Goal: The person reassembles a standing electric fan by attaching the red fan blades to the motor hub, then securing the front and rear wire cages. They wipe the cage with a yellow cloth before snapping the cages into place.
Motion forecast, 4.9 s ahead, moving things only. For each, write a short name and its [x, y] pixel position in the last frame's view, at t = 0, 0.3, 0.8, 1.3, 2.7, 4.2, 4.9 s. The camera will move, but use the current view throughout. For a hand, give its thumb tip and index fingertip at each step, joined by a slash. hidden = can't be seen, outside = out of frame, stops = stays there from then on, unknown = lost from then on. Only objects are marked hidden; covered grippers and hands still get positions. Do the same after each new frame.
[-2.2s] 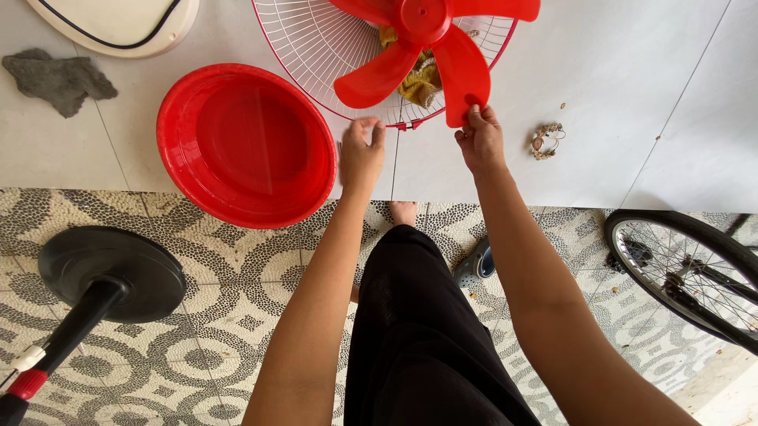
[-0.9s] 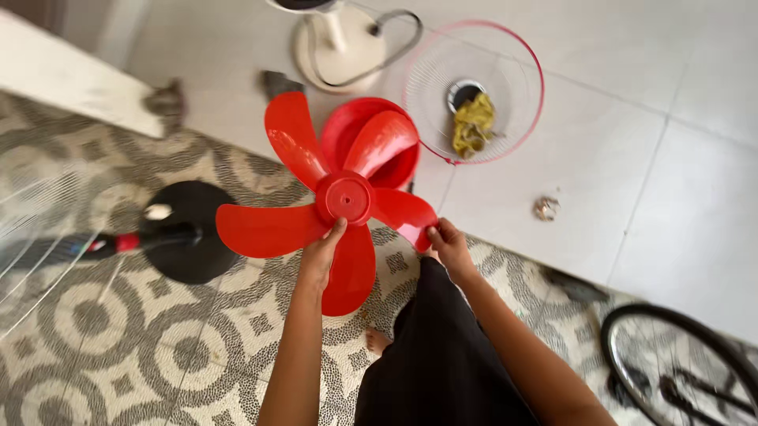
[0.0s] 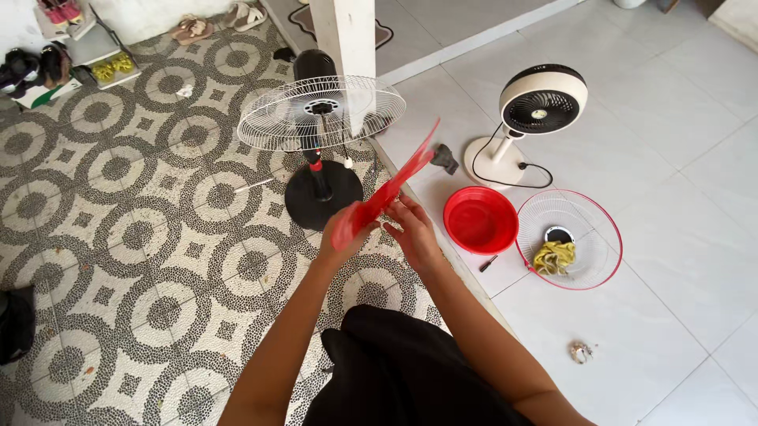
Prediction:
red fan blades: [381, 196] [380, 190] [357, 164] [327, 145] [348, 124] [349, 115] [352, 114]
left hand: [378, 225]/[364, 211] [358, 220]/[366, 199] [338, 198]/[349, 183] [311, 140]/[310, 140] [328, 138]/[334, 130] [324, 100]/[341, 78] [325, 104]/[339, 78]
right hand: [403, 209]/[399, 198] [387, 203]/[386, 198] [364, 191]/[366, 186] [338, 176]/[343, 172] [340, 155]/[346, 158] [340, 138]/[324, 142] [333, 153]/[358, 140]

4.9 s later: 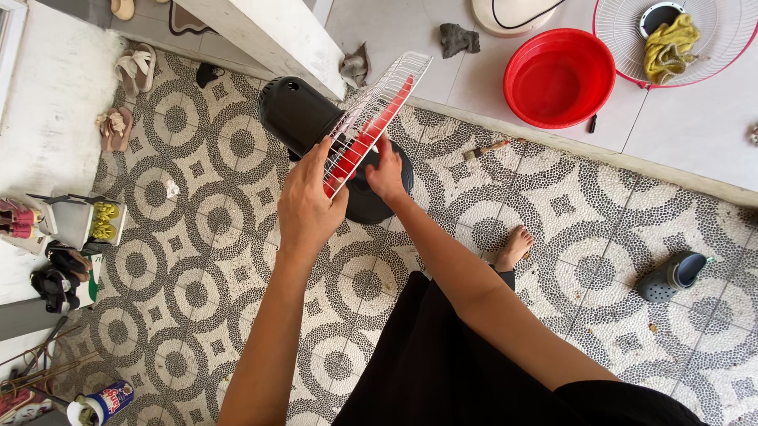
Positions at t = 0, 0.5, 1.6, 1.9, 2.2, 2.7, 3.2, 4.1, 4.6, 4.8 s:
red fan blades: [367, 140] [322, 107] stops
red-rimmed front wire cage: [672, 26] [672, 26] [672, 26] [672, 26] [672, 26] [672, 26] [672, 26] outside outside hidden
yellow cloth: [670, 49] [670, 49] [670, 49] [670, 49] [670, 49] [670, 49] outside outside outside [684, 3]
left hand: [338, 182]/[324, 139] [327, 205]/[284, 177] [513, 150]/[503, 149] [560, 116]/[552, 128] [593, 98]/[579, 105] [618, 79]/[608, 84] [663, 3]/[632, 42] outside [536, 20]/[551, 3] [517, 33]/[539, 6]
right hand: [372, 168]/[384, 130] [397, 216]/[396, 212] [608, 129]/[597, 133] [654, 120]/[643, 125] [673, 111]/[669, 116] [678, 51]/[693, 33] [713, 13]/outside outside [649, 27]/outside [621, 49]/[656, 2]

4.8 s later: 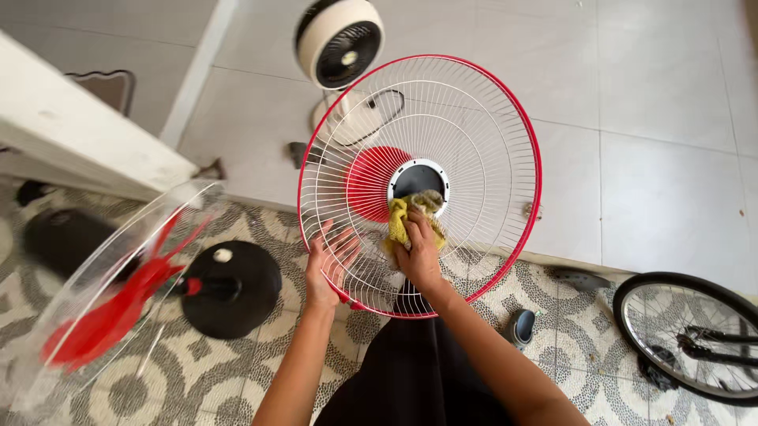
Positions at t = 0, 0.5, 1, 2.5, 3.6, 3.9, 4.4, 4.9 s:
red-rimmed front wire cage: [419, 187] [434, 240] [455, 275] [451, 214] [402, 178] [433, 170] [400, 300] [383, 272]
yellow cloth: [412, 221] [336, 391] [441, 170] [366, 344] [545, 234] [587, 262] [495, 391] outside
left hand: [312, 241]/[330, 221] [283, 288]/[309, 249] [288, 285]/[318, 244] [281, 273]/[310, 222] [254, 282]/[279, 230] [328, 234]/[289, 235] [425, 230]/[414, 220] [367, 246]/[361, 236]
right hand: [389, 245]/[398, 220] [330, 319]/[318, 299] [408, 122]/[431, 93] [369, 288]/[357, 276] [533, 197]/[571, 187] [571, 221]/[594, 211] [472, 309]/[482, 283] [436, 362]/[454, 332]

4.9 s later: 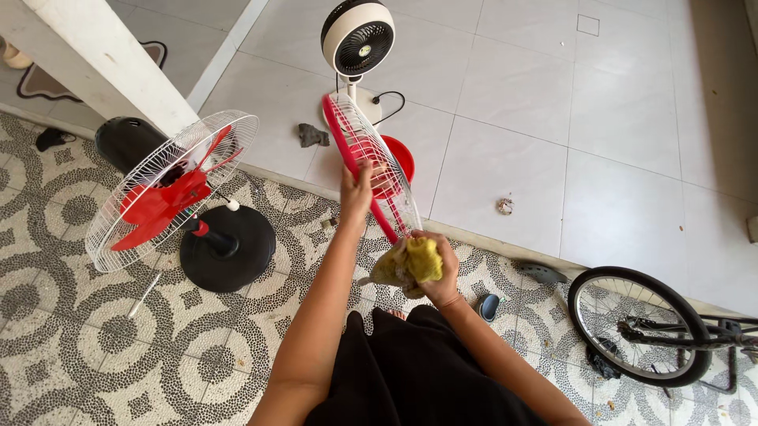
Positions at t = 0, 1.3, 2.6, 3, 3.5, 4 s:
red-rimmed front wire cage: [377, 175] [362, 147] [369, 178] [354, 203] [366, 193] [375, 196]
yellow cloth: [411, 263] [333, 217] [382, 140] [428, 96] [472, 128] [471, 116]
left hand: [367, 161]/[363, 160] [292, 161]/[313, 167] [316, 181]/[328, 180] [287, 197]/[302, 212] [248, 207]/[264, 216] [325, 165]/[320, 178]
right hand: [406, 258]/[423, 232] [338, 235]/[343, 223] [383, 158]/[385, 137] [427, 103]/[432, 91] [476, 121]/[464, 119] [451, 117]/[449, 105]

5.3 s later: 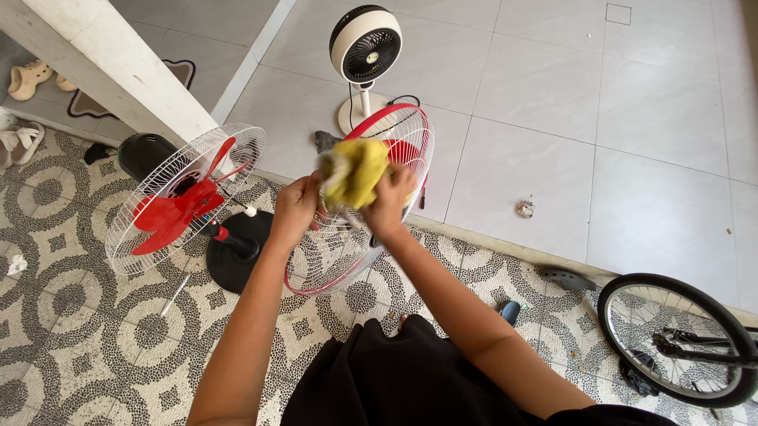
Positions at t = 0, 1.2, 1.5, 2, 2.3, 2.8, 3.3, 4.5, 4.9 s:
red-rimmed front wire cage: [361, 207] [341, 171] [345, 168] [336, 210] [347, 188] [366, 198] [379, 200] [376, 192] [397, 133]
yellow cloth: [353, 173] [426, 144] [364, 188] [366, 146] [444, 159] [460, 163] [462, 126] [449, 103] [433, 195]
left hand: [320, 184]/[325, 187] [238, 179]/[258, 203] [257, 179]/[273, 203] [287, 178]/[293, 204] [224, 189]/[236, 219] [268, 188]/[268, 187] [338, 184]/[329, 199] [332, 170]/[331, 192] [319, 142]/[328, 159]
right hand: [357, 189]/[374, 170] [418, 156]/[429, 157] [356, 195]/[370, 175] [412, 113]/[421, 99] [457, 144]/[449, 139] [451, 133]/[447, 142] [479, 101]/[470, 102] [459, 119]/[475, 114] [438, 193]/[442, 190]

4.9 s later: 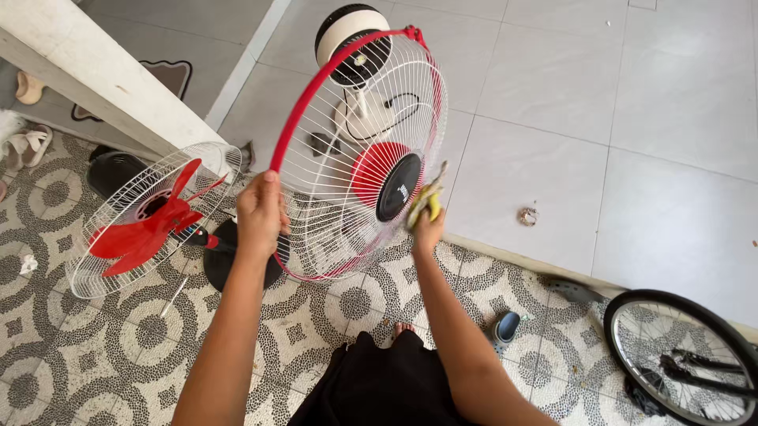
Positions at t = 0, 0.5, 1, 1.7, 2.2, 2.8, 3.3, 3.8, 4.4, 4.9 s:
red-rimmed front wire cage: [361, 160] [371, 167] [362, 196] [304, 216] [228, 266] [221, 274] [220, 202] [218, 247] [208, 259] [221, 235]
yellow cloth: [425, 204] [365, 262] [468, 193] [443, 183] stops
left hand: [271, 174]/[284, 190] [340, 176]/[334, 198] [355, 208]/[339, 222] [219, 272]/[228, 274] [120, 336]/[136, 346] [65, 316]/[100, 303] [101, 312]/[133, 303] [91, 292]/[115, 307] [147, 263]/[146, 289] [91, 303]/[107, 312]
right hand: [426, 207]/[430, 203] [385, 236]/[370, 228] [487, 175]/[486, 187] [413, 164]/[392, 175] [298, 155]/[297, 140] [307, 167]/[314, 175] [370, 160]/[346, 165] [365, 199]/[367, 206] [252, 191]/[243, 162] [323, 152]/[320, 159]

